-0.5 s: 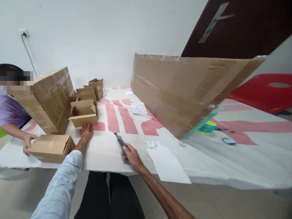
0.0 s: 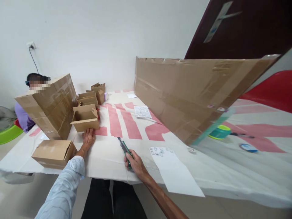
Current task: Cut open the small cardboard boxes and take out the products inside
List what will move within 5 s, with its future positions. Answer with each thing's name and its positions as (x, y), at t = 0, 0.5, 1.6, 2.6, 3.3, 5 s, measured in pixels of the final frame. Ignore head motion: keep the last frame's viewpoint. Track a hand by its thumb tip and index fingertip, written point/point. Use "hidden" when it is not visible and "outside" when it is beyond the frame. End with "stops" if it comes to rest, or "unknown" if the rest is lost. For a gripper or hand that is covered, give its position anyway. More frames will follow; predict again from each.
left hand: (93, 134)/(93, 129) (93, 134)/(93, 129) (93, 134)/(93, 129) (93, 134)/(94, 130) (93, 135)/(94, 130) (100, 145)/(100, 138)

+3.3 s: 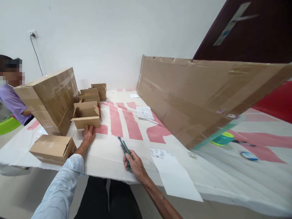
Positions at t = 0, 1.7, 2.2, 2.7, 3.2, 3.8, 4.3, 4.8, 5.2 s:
open small cardboard box: (86, 115) (86, 115) (87, 115) (90, 110) (93, 106) stops
green utility knife: (126, 151) hidden (124, 154) (119, 157) (115, 152) (138, 148) (140, 150) (140, 150) (140, 153)
left hand: (93, 132)/(93, 127) (99, 142)/(100, 136) (96, 129)/(96, 126) unknown

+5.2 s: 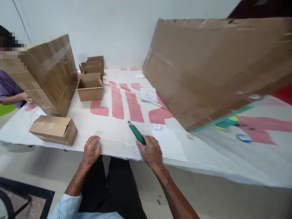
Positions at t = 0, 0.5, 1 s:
taped small cardboard box: (54, 130) (54, 132) (94, 136)
left hand: (97, 143)/(100, 139) (37, 130)/(29, 128) (74, 143)/(69, 131)

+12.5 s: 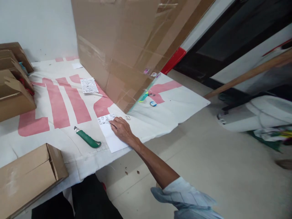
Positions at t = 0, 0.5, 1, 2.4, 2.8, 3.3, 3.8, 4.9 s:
white paper sheet with drawings: (112, 134) (112, 133) (108, 141) stops
thin pen: hidden hidden (115, 140) (114, 126) (115, 126) (113, 122) (110, 124) (114, 120)
right hand: (112, 124)/(107, 124) (115, 130)/(110, 131) (113, 137)/(108, 139) (111, 124)/(109, 127) (113, 125)/(108, 123) (111, 127)/(104, 124) (110, 128)/(102, 126) (114, 126)/(107, 125)

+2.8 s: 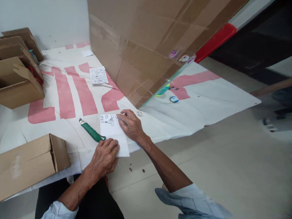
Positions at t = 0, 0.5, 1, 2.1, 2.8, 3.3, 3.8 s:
thin pen: (122, 120) (120, 116) (117, 117) (122, 114) (125, 117) (124, 120) (128, 117)
right hand: (120, 119)/(114, 117) (118, 121)/(110, 117) (116, 123)/(108, 120) (121, 120)/(113, 119) (124, 122)/(116, 121) (122, 125)/(114, 123) (129, 121)/(122, 116)

